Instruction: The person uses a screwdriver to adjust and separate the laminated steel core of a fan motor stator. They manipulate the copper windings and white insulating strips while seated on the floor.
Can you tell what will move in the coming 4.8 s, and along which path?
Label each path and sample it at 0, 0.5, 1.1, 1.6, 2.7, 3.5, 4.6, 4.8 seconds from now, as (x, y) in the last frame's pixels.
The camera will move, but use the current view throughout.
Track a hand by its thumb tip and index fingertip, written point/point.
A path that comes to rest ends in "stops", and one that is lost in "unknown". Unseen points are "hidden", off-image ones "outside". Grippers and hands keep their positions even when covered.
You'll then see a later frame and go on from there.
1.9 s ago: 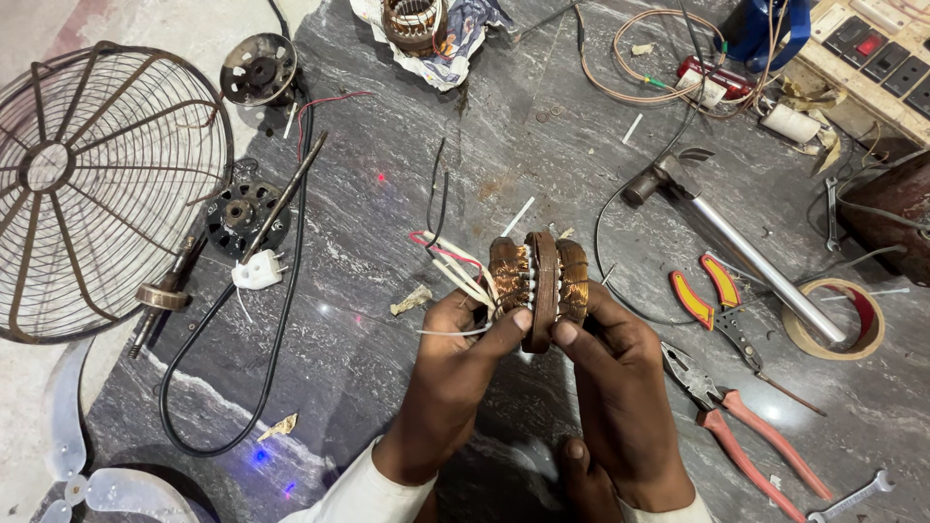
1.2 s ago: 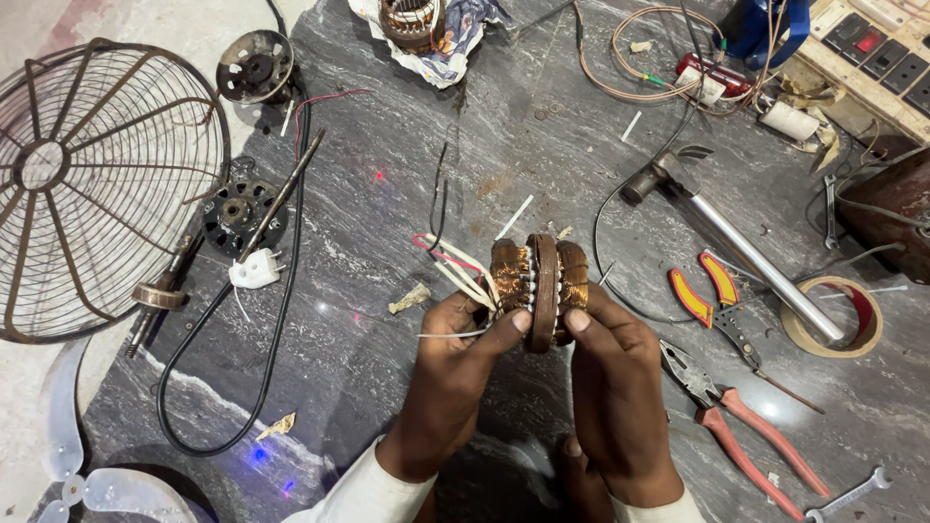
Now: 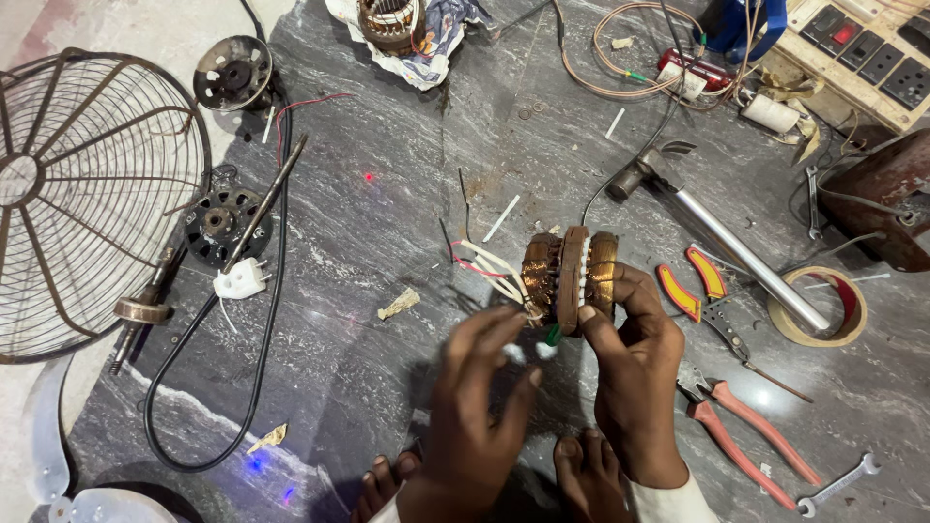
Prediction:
fan motor stator with copper windings and lead wires: (570, 280) (555, 271) (552, 280) (556, 281) (547, 283) (522, 290) (511, 305) (509, 307)
left hand: (531, 374)/(516, 320) (525, 357)/(528, 300) (542, 383)/(540, 300) (544, 383)/(539, 306) (525, 380)/(529, 320) (504, 363)/(485, 332) (504, 355)/(464, 337) (498, 352)/(459, 336)
right hand: (584, 312)/(582, 292) (561, 316)/(570, 290) (618, 308)/(573, 268) (620, 303)/(572, 267) (619, 318)/(571, 277) (559, 317)/(545, 298) (550, 321)/(537, 321) (549, 331)/(534, 323)

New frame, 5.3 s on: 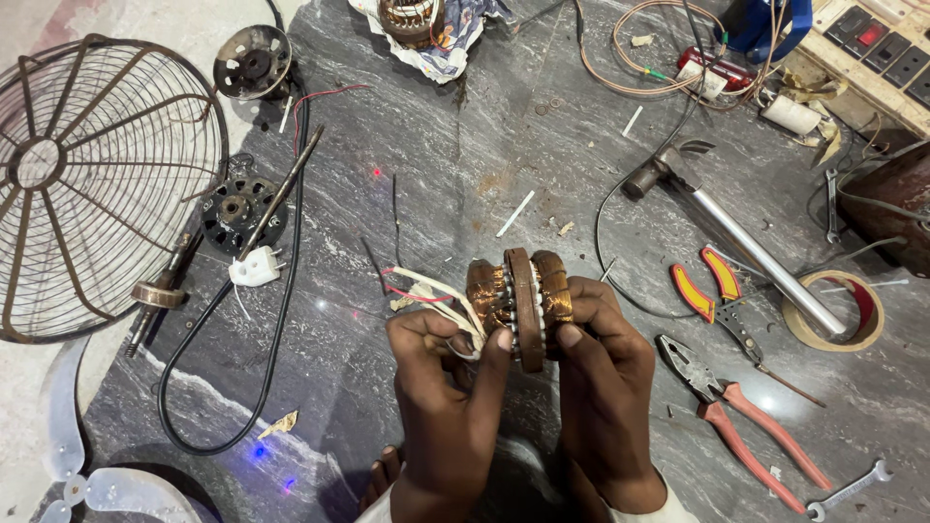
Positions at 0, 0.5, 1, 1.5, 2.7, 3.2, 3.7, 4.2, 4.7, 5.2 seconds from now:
fan motor stator with copper windings and lead wires: (519, 305) (509, 308) (508, 321) (509, 320) (562, 292) (561, 284) (541, 281) (535, 279) (540, 275) (560, 272)
left hand: (503, 341)/(457, 328) (486, 327)/(445, 320) (475, 321)/(443, 317) (477, 322)/(446, 321) (533, 328)/(529, 290) (531, 332)/(518, 294) (509, 322)/(508, 293) (494, 316)/(505, 279) (523, 331)/(529, 292) (534, 335)/(524, 319)
right hand: (570, 331)/(549, 317) (563, 336)/(536, 307) (561, 352)/(533, 311) (561, 336)/(539, 316) (568, 369)/(568, 336) (566, 337)/(643, 325) (569, 350)/(602, 279) (552, 349)/(599, 282) (561, 338)/(598, 269) (592, 326)/(604, 268)

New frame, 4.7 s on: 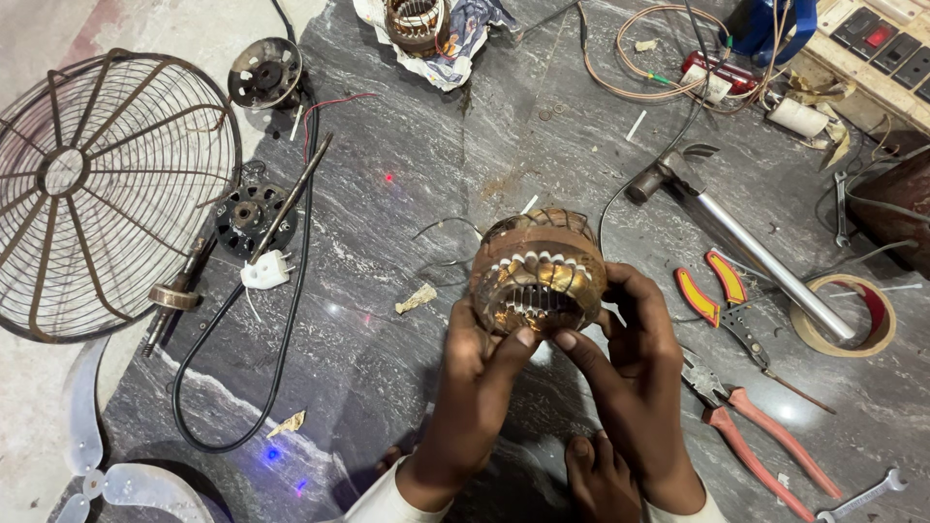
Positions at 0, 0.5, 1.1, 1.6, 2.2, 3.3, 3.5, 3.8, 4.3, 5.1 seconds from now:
fan motor stator with copper windings and lead wires: (538, 275) (557, 272) (520, 282) (518, 281) (528, 287) (533, 286) (533, 286) (534, 284) (528, 282) (577, 270)
left hand: (520, 329)/(527, 291) (530, 333)/(521, 317) (473, 290)/(482, 316) (478, 286)/(482, 316) (498, 304)/(499, 321) (488, 318)/(485, 324) (495, 318)/(483, 312) (490, 311)/(484, 318) (478, 307)/(478, 319) (487, 299)/(486, 280)
right hand: (560, 337)/(595, 269) (590, 324)/(602, 268) (566, 275)/(543, 302) (581, 259)/(549, 299) (582, 281)/(549, 313) (589, 303)/(543, 335) (588, 300)/(542, 336) (592, 302)/(530, 328) (588, 295)/(537, 330) (620, 291)/(577, 274)

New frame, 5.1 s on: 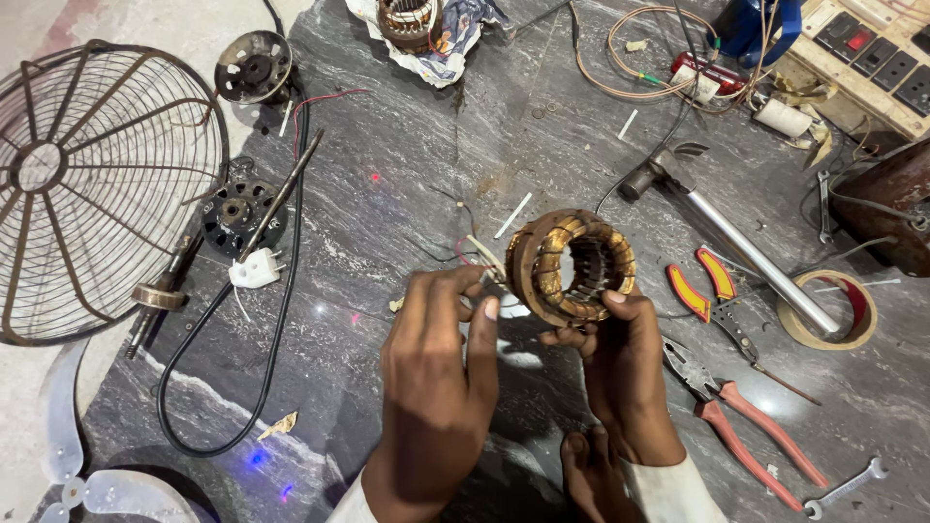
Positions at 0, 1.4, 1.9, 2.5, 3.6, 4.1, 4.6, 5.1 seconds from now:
fan motor stator with copper windings and lead wires: (570, 267) (556, 278) (554, 283) (533, 267) (532, 280) (514, 269) (521, 273) (536, 281)
left hand: (483, 296)/(481, 276) (519, 301)/(496, 296) (527, 317)/(521, 304) (501, 295)/(492, 302) (480, 317)/(463, 305) (496, 301)/(479, 294) (506, 307)/(488, 299) (508, 312)/(572, 269)
right hand: (613, 287)/(570, 271) (601, 329)/(614, 268) (604, 346)/(617, 276) (577, 334)/(624, 300) (517, 361)/(518, 320) (521, 321)/(514, 295) (518, 322)/(521, 300) (521, 319)/(527, 297)

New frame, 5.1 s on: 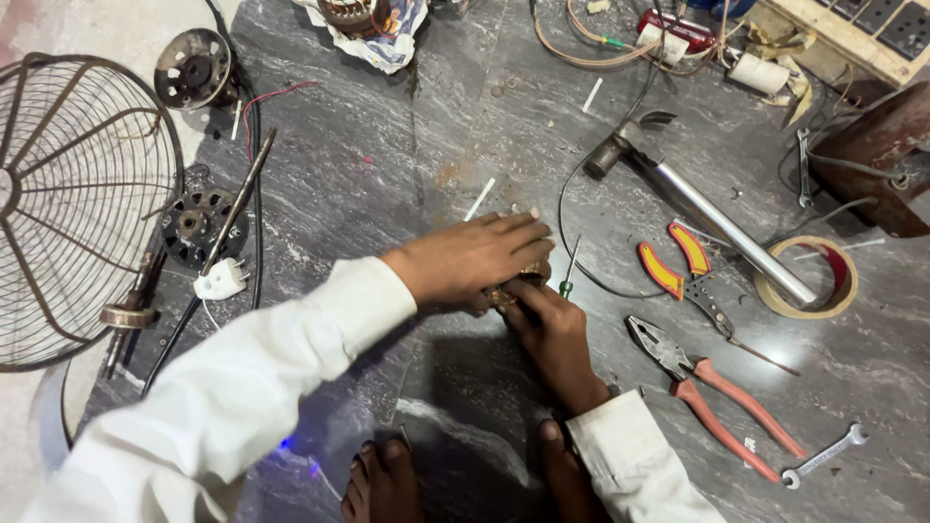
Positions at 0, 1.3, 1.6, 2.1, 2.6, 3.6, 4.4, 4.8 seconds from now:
fan motor stator with copper windings and lead wires: (516, 269) (501, 257) (501, 256) (498, 257) stops
small green-handled screwdriver: (568, 275) (536, 320) (536, 313) (536, 309) (531, 308) (521, 300) stops
left hand: (488, 303)/(552, 256) (463, 285)/(535, 240) (464, 287)/(537, 237) (461, 296)/(532, 236) (458, 293)/(532, 235) (466, 297)/(526, 224) (472, 299)/(523, 229) (470, 305)/(515, 228)
right hand: (504, 308)/(509, 285) (539, 326)/(531, 311) (537, 314)/(530, 302) (530, 314)/(523, 299) (526, 314)/(520, 298) (529, 313)/(526, 301) (524, 306)/(521, 303) (526, 302)/(519, 296)

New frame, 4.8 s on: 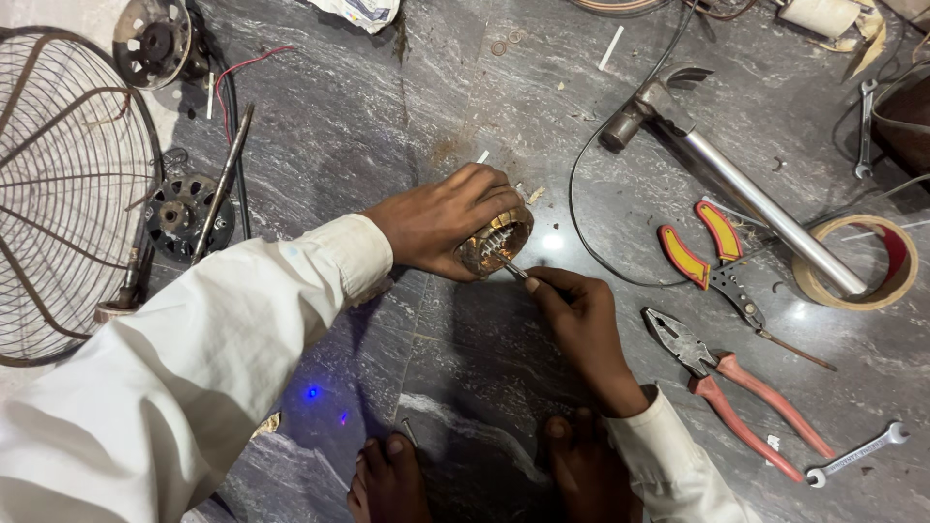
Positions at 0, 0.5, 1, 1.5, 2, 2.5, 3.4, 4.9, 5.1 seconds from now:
small green-handled screwdriver: (527, 279) (529, 274) (531, 270) (535, 271) (534, 265) (534, 273) (530, 272) (539, 274) (538, 254)
left hand: (470, 282)/(517, 197) (472, 282)/(513, 200) (483, 282)/(511, 193) (483, 279)/(511, 191) (479, 282)/(511, 194) (481, 282)/(511, 192) (477, 281)/(509, 197) (474, 283)/(512, 191) (489, 273)/(500, 174)
right hand: (528, 282)/(523, 273) (522, 277)/(524, 267) (530, 272)/(526, 261) (536, 275)/(530, 262) (533, 277)/(533, 260) (533, 285)/(531, 264) (524, 279)/(526, 262) (533, 280)/(535, 263) (538, 266)/(540, 248)

